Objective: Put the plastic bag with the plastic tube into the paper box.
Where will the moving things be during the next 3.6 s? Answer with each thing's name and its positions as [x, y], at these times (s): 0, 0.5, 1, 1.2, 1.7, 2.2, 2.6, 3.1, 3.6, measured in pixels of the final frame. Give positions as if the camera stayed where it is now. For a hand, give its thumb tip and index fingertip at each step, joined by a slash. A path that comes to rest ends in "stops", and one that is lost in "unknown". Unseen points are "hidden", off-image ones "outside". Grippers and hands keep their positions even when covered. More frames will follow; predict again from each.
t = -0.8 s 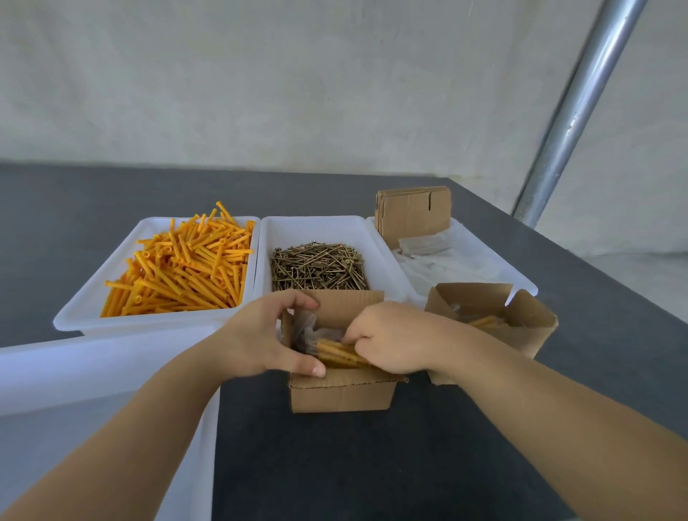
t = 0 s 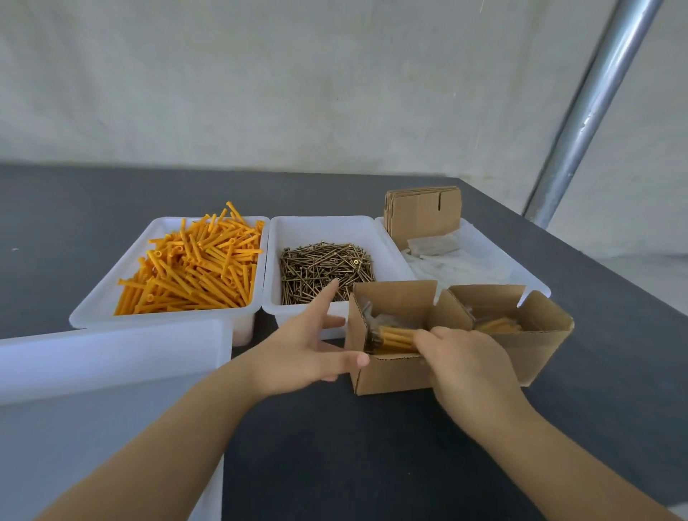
open cardboard box: [400, 342] [414, 364] [411, 369] [419, 374] [527, 439] [559, 387] [601, 382] [640, 362] [654, 351]
plastic bag with yellow tubes: [392, 335] [405, 368] [397, 361] [401, 366] [509, 428] [550, 373] [583, 362] [627, 349] [662, 352]
open cardboard box: [507, 331] [507, 331] [507, 331] [507, 331] [507, 331] [506, 309] [549, 314] [590, 303] [603, 305]
left hand: [368, 361]/[345, 278] [365, 418]/[381, 344] [370, 413]/[374, 350] [381, 419]/[373, 342] [471, 475]/[447, 396] [530, 443]/[456, 327] [520, 418]/[491, 330] [546, 394]/[539, 327] [511, 355]/[515, 321]
right hand: [431, 361]/[409, 348] [448, 436]/[434, 421] [426, 377]/[407, 370] [427, 383]/[404, 372] [533, 453]/[505, 432] [526, 462]/[541, 476] [529, 423]/[559, 430] [572, 403]/[612, 415] [544, 365]/[582, 398]

